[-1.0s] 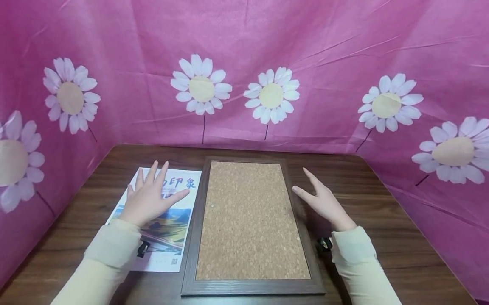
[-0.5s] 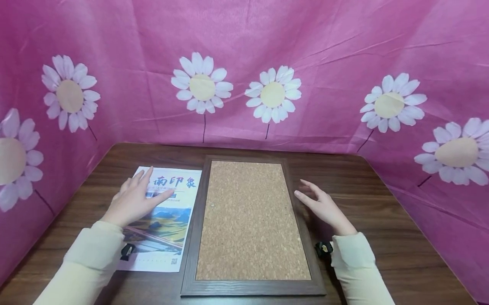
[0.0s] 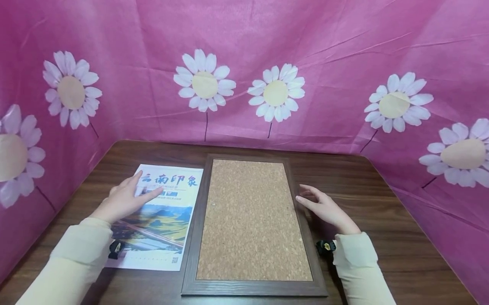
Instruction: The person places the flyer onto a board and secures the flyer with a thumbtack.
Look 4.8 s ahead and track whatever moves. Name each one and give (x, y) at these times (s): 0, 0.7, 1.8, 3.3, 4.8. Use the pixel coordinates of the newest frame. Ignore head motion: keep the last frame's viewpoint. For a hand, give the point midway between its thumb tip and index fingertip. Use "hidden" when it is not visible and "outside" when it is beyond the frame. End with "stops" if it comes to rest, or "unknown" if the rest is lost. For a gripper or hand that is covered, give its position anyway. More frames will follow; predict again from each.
colorful landscape flyer: (153, 214) (153, 215) (152, 209) (169, 166) (228, 211)
left hand: (152, 180) (140, 189) (126, 194) (153, 145) (203, 193)
right hand: (305, 193) (304, 203) stops

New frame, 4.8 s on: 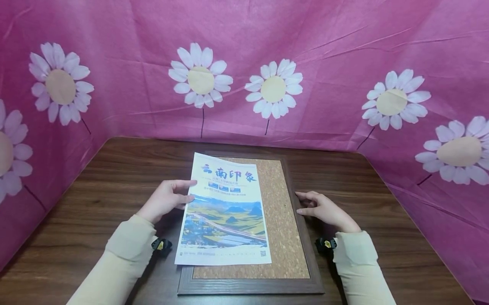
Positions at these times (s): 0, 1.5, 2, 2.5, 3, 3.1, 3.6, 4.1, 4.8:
colorful landscape flyer: (225, 210) (249, 216) (251, 216) (250, 214) (250, 210) stops
left hand: (199, 191) (223, 206) (223, 208) (223, 206) (223, 201) (222, 200) (221, 199) (218, 194) (208, 190)
right hand: (302, 203) (302, 205) (302, 205) (302, 205) (302, 205) (302, 205) (302, 205) (302, 204) (321, 190)

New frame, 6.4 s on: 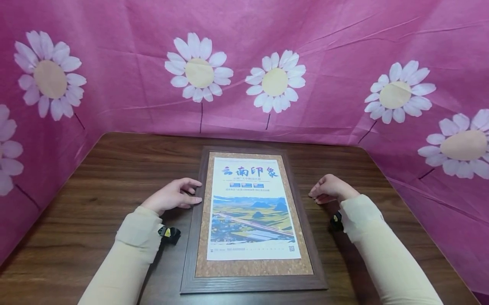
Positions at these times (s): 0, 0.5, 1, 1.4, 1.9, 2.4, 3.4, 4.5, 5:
small metal thumbtack: (310, 195) (309, 189) (291, 165) (273, 156) (257, 158) (245, 162) stops
right hand: (316, 198) (316, 190) (298, 164) (279, 154) (262, 155) (250, 161) stops

